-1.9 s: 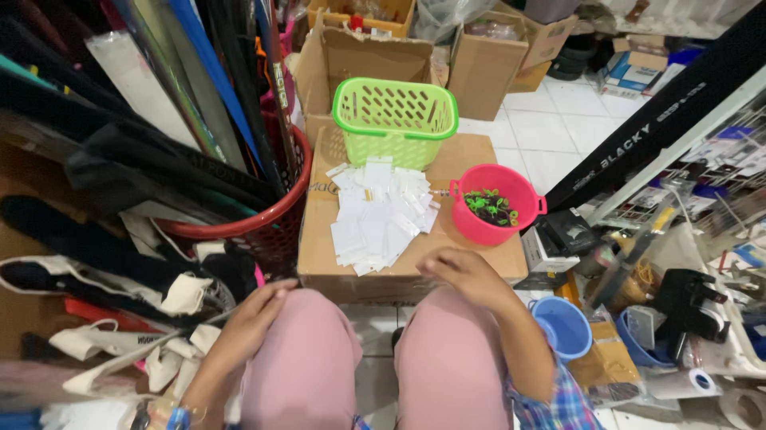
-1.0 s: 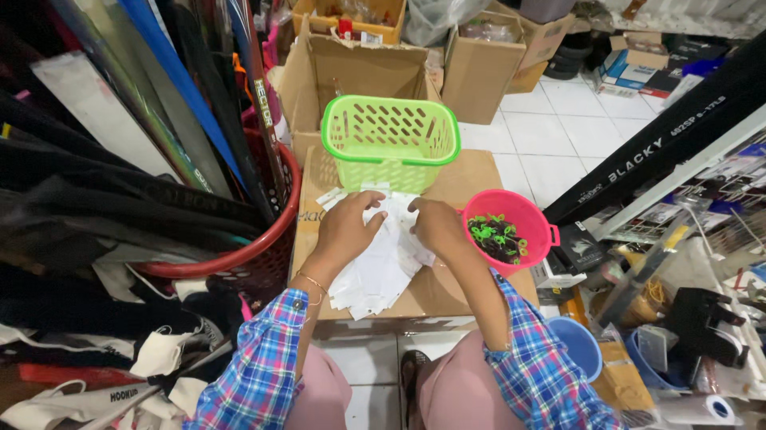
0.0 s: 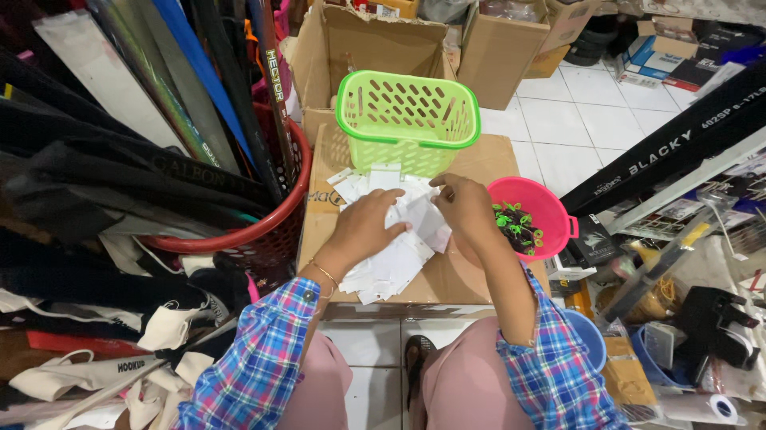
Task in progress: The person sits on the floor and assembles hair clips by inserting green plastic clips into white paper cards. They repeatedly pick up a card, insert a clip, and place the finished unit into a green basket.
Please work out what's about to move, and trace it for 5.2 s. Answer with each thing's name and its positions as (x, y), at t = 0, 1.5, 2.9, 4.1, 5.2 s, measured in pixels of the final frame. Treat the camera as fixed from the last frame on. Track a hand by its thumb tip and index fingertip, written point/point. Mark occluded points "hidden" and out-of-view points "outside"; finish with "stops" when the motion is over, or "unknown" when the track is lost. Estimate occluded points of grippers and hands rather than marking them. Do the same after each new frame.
white card packet with yellow logo: (429, 215) (418, 194) (400, 181) (398, 190) (427, 212)
left hand: (403, 226)/(401, 193) (366, 155)/(378, 178) (405, 184)/(403, 172) (397, 187)/(400, 185) (419, 214)/(426, 207)
right hand: (436, 201)/(432, 187) (432, 191)/(429, 181) (410, 187)/(412, 177) (404, 184)/(403, 181) (473, 164)/(464, 174)

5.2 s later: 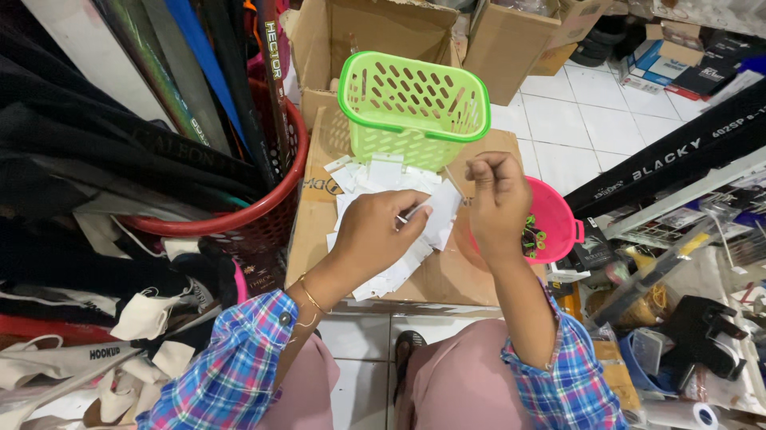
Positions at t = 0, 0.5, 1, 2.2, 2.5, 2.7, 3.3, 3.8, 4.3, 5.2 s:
white card packet with yellow logo: (433, 208) (419, 198) (414, 224) (406, 206) (413, 204) (416, 202) (415, 206) (418, 200) stops
left hand: (425, 210)/(432, 202) (428, 204)/(442, 196) (421, 193)/(444, 221) (400, 181)/(431, 181) (411, 195)/(432, 192) (430, 208)/(438, 195) (431, 215)/(438, 206) (426, 209)/(434, 207) (420, 203)/(433, 204) (416, 203)/(429, 207)
right hand: (486, 159)/(474, 170) (445, 188)/(436, 191) (452, 189)/(440, 192) (415, 209)/(414, 190) (418, 213)/(421, 194) (426, 214)/(429, 208) (426, 227)/(427, 223) (453, 209)/(446, 204) (529, 222)/(526, 214) (526, 226)/(525, 221)

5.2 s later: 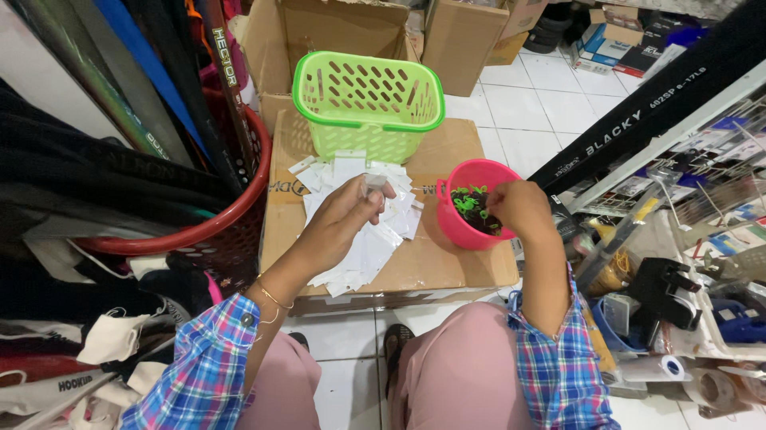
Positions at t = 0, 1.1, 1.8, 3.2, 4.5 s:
white card packet with yellow logo: (372, 189) (384, 210) (392, 223) (395, 230) (392, 235)
left hand: (375, 193)/(390, 197) (378, 193)/(405, 215) (390, 202)/(415, 229) (389, 205)/(415, 236) (391, 206)/(416, 241)
right hand: (491, 208)/(490, 203) (427, 218)/(422, 222) (433, 208)/(427, 214) (435, 200)/(434, 196) (418, 218)/(417, 214)

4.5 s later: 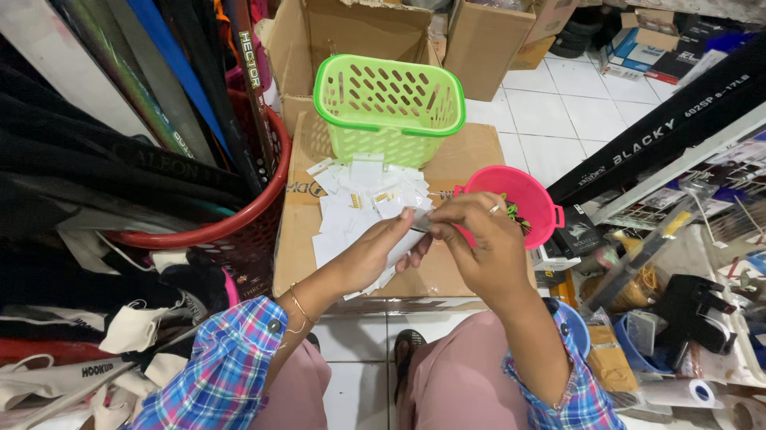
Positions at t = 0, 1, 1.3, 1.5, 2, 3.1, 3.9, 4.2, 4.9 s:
white card packet with yellow logo: (407, 239) (410, 237) (411, 230) (414, 230) (421, 235) (424, 245) (428, 238) (431, 239) (430, 212)
green clip with black strands: hidden hidden hidden hidden hidden (421, 241) (426, 235) (427, 238) (424, 210)
left hand: (406, 210)/(431, 246) (409, 218)/(431, 246) (403, 217)/(426, 240) (403, 218)/(431, 236) (414, 232)/(427, 227) (408, 234)/(430, 217) (417, 227)/(420, 220) (418, 231)/(420, 225) (417, 211)/(409, 186)
right hand: (433, 223)/(433, 219) (423, 231)/(420, 234) (414, 240)/(415, 229) (411, 243)/(414, 233) (425, 239)/(421, 242) (447, 236)/(446, 226) (484, 195)/(444, 210) (446, 218)/(444, 201) (421, 212)/(420, 196)

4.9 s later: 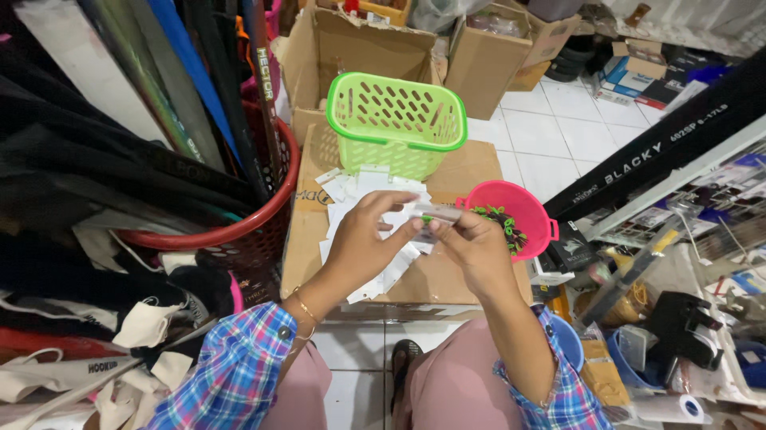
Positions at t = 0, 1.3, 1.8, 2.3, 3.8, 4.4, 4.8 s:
white card packet with yellow logo: hidden hidden hidden (400, 218) (390, 214) (403, 198) (410, 207)
left hand: (421, 221)/(414, 198) (354, 170)/(356, 168) (367, 189)/(368, 186) (373, 199)/(370, 190) (390, 176)/(416, 203) (404, 198)/(416, 204) (416, 205)/(428, 208)
right hand: (424, 223)/(424, 208) (443, 125)/(446, 115) (393, 199)/(385, 181) (409, 197)/(408, 193) (403, 195)/(405, 191) (412, 190)/(414, 184) (414, 192)/(423, 175)

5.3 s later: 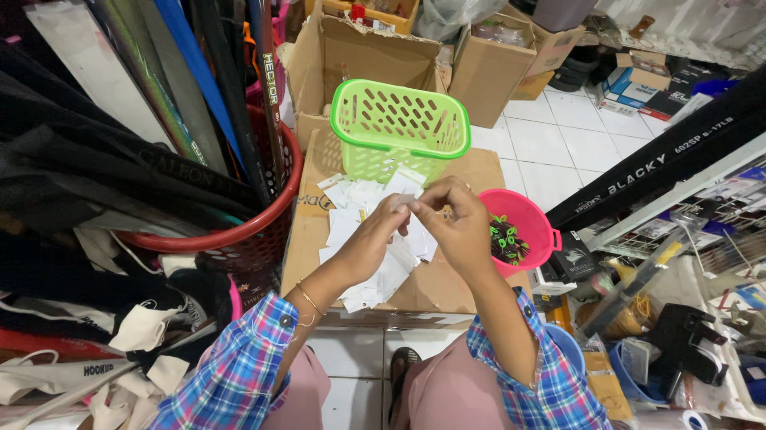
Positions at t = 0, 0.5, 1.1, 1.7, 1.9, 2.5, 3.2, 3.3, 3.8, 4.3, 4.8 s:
white card packet with yellow logo: (402, 215) (399, 203) (399, 205) (402, 208) (400, 214) (410, 231) stops
green clip with black strands: hidden hidden hidden (496, 216) (508, 198) (446, 212) (435, 216) (434, 215) (435, 217) (440, 216) (443, 220)
left hand: (402, 206)/(420, 212) (408, 210)/(408, 203) (412, 211)/(416, 206) (415, 214)/(415, 208) (414, 218)/(407, 204) (430, 237)/(412, 207) (426, 241)/(410, 205) stops
right hand: (410, 206)/(421, 200) (404, 223)/(407, 219) (500, 224)/(496, 218) (499, 216)/(502, 212) (514, 199)/(518, 193) (450, 213)/(455, 209) (434, 217)/(442, 214) (434, 218)/(442, 215) (435, 220)/(442, 216) (440, 214)/(449, 212) (435, 222)/(451, 215)

